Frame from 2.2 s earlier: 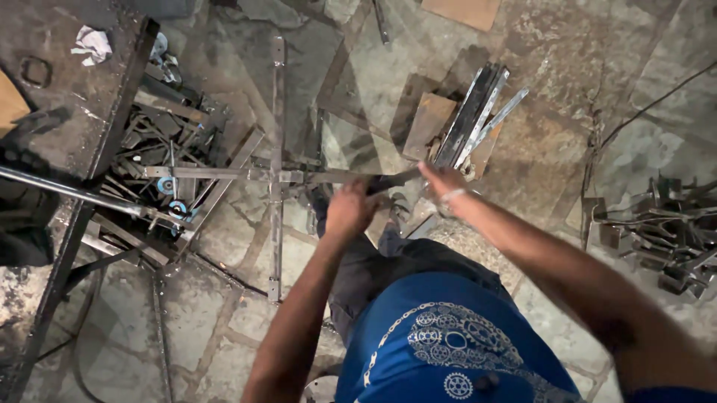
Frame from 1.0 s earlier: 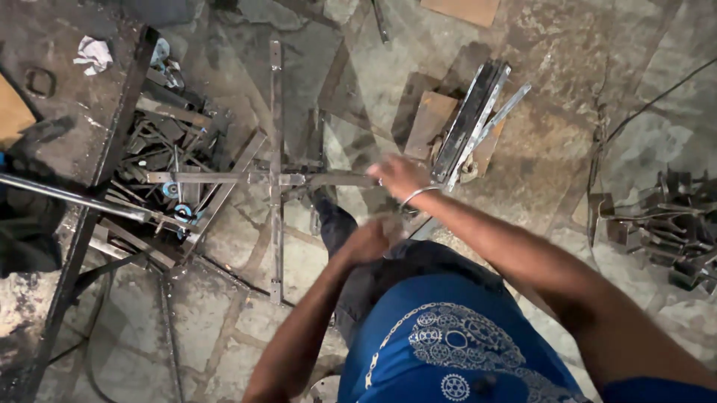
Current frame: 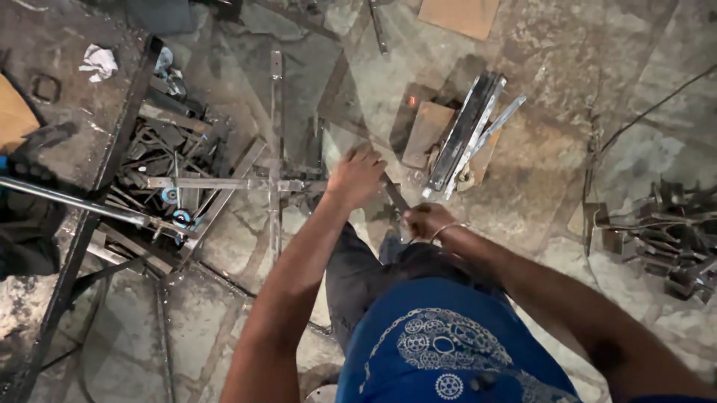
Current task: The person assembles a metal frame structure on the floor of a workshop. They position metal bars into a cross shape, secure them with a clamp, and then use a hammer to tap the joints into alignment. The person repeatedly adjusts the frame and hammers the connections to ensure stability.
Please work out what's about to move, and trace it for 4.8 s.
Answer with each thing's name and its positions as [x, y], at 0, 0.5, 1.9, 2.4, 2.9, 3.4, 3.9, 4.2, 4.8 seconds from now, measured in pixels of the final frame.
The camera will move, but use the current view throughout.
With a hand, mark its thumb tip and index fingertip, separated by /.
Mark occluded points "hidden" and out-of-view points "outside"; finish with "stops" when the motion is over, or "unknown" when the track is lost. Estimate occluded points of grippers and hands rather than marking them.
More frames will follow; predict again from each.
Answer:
cross-shaped metal frame stand: [277, 185] [277, 185] [296, 181] [296, 186] [298, 184] [296, 188] stops
short flat metal bar tool: [391, 190] [389, 200] [419, 195] [401, 198] [428, 176] [411, 193] [427, 184] [410, 186] [429, 178]
left hand: [383, 186]/[384, 164] [407, 263]/[410, 253] [282, 228]/[289, 241] stops
right hand: [407, 211]/[412, 211] [377, 222]/[374, 203] [458, 187]/[466, 174] [425, 194]/[409, 186] [465, 162]/[481, 171] [431, 189]/[420, 181] [439, 187]/[454, 180] [426, 189]/[410, 170] [456, 172]/[468, 185]

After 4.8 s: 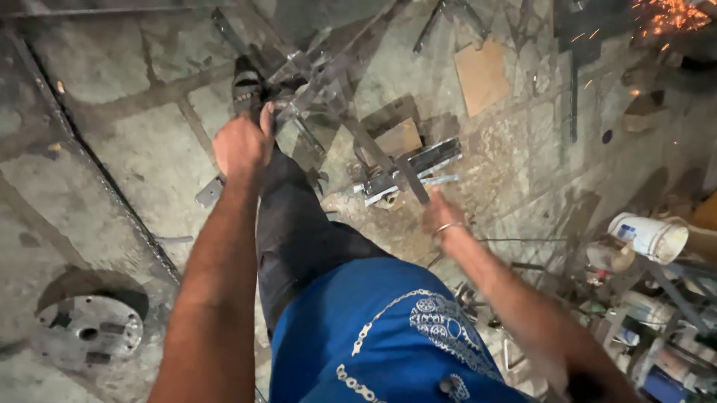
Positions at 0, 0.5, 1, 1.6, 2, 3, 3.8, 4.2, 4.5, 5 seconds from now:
cross-shaped metal frame stand: [318, 85] [320, 84] [318, 84] [318, 84] [317, 84] [304, 85] [286, 52] [267, 37] [241, 49] [256, 74]
short flat metal bar tool: [413, 182] [415, 184] [409, 185] [415, 189] [409, 179] [419, 171] [429, 296] [427, 292] [435, 265] [433, 150]
left hand: [271, 107]/[253, 125] [270, 107]/[252, 125] [270, 107]/[250, 124] [268, 105]/[251, 123] [270, 107]/[253, 121] [268, 104]/[251, 125] [332, 97]/[344, 96] [303, 80]/[314, 103] [255, 103]/[263, 129] [266, 129]/[255, 146]
right hand: [435, 194]/[428, 209] [420, 176]/[409, 186] [418, 191]/[408, 186] [414, 192]/[419, 184] [415, 194]/[409, 192] [435, 187]/[434, 177] [421, 300]/[421, 306] [419, 295]/[418, 300] [428, 272]/[428, 280] [425, 163]/[432, 163]

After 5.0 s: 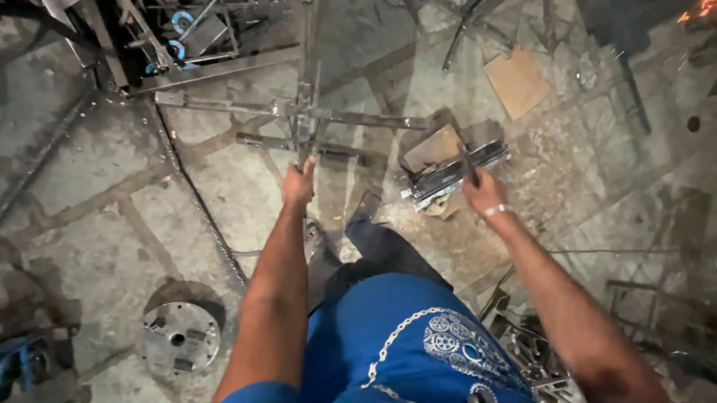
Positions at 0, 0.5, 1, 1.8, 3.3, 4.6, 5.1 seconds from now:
cross-shaped metal frame stand: [305, 112] [303, 132] [303, 137] [315, 135] [327, 139] stops
short flat metal bar tool: [469, 168] [438, 130] [428, 144] [453, 142] [454, 153] [456, 182] [448, 168]
left hand: [312, 157]/[304, 172] [312, 172]/[296, 185] [314, 174]/[298, 188] [320, 184]/[303, 193] [326, 183]/[308, 193] [329, 192]/[310, 196] [327, 183]/[310, 194]
right hand: [461, 180]/[469, 181] [440, 144]/[447, 133] [437, 151]/[438, 139] [437, 155]/[454, 152] [440, 163]/[459, 160] [453, 173]/[454, 168] [456, 170]/[454, 157]

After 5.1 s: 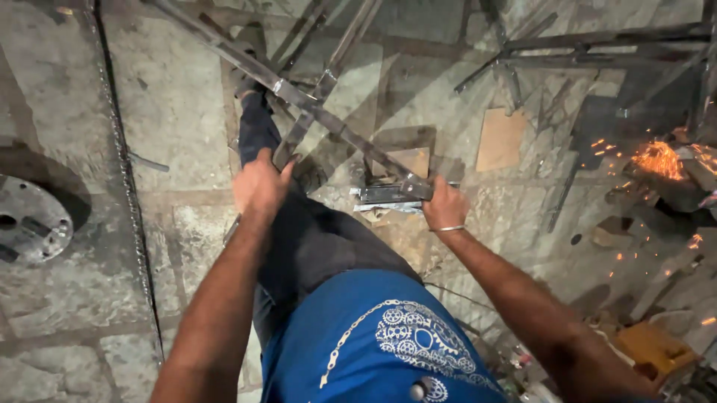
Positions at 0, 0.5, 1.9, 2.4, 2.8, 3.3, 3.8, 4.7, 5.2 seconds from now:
short flat metal bar tool: [423, 188] [423, 185] [427, 196] [421, 196] [422, 164] [424, 191] [427, 202] [417, 174] [388, 202]
left hand: [297, 160]/[270, 163] [431, 182]/[410, 174] [421, 194]/[432, 213] [428, 186]/[411, 204] [455, 122]/[436, 133] [415, 200]/[429, 215] [416, 208]/[429, 223] [423, 139]/[407, 155] [422, 196]/[414, 192]
right hand: [430, 193]/[433, 180] [416, 199]/[427, 182] [435, 184]/[434, 170] [423, 206]/[440, 190] [417, 170]/[421, 182] [438, 195]/[417, 182] [438, 195]/[435, 187] [416, 180]/[411, 193] [363, 210]/[374, 199]

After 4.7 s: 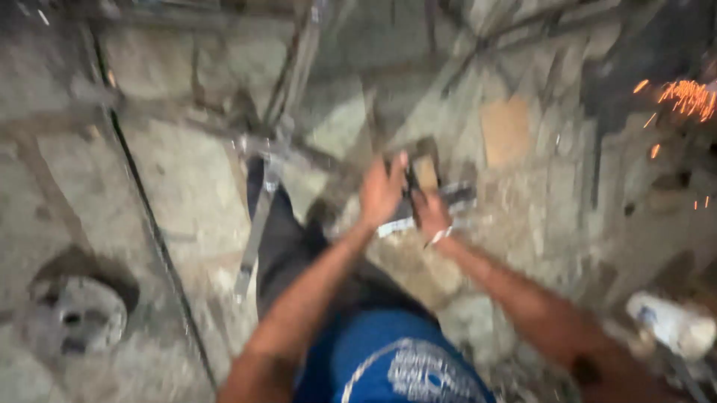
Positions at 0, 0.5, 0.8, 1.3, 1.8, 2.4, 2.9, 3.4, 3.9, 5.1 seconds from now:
short flat metal bar tool: [411, 188] [394, 219] [402, 203] [369, 209] [363, 209] [374, 214] [357, 207] [358, 183] [358, 186] [370, 199]
left hand: [404, 157]/[396, 173] [425, 207]/[418, 204] [388, 179]/[378, 182] [358, 210]/[355, 224] [374, 198]/[378, 192] [371, 207]/[377, 224] [379, 219]/[354, 212] [353, 155]/[357, 162] [398, 166]/[388, 173] [359, 202]/[340, 207]
right hand: [414, 193]/[413, 206] [371, 231]/[381, 218] [403, 215]/[424, 202] [378, 228]/[386, 208] [352, 214]/[355, 220] [374, 221]/[370, 193] [359, 217]/[369, 226] [350, 191]/[355, 207] [338, 188]/[335, 190] [378, 219]/[394, 206]

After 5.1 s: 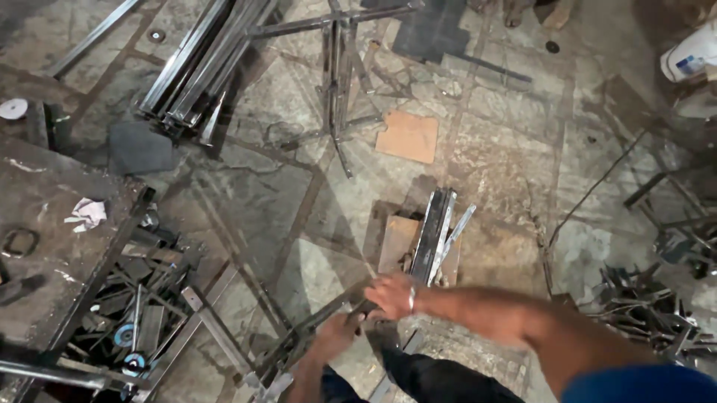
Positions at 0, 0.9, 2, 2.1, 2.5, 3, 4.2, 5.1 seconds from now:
short flat metal bar tool: [361, 310] [342, 309] [349, 316] [348, 315] [353, 297] [356, 295] [349, 309] [347, 316]
left hand: [360, 316]/[356, 331] [314, 291]/[330, 294] [342, 312]/[352, 331] [342, 313]/[350, 333] [346, 309]/[348, 307] [300, 291]/[307, 297] [334, 313]/[338, 316] [347, 317]/[335, 324]
right hand: [373, 323]/[375, 299] [343, 313]/[350, 312] [359, 315]/[351, 293] [359, 316]/[351, 294] [353, 306]/[369, 303] [350, 281]/[366, 294] [355, 311]/[349, 281] [346, 324]/[358, 318]

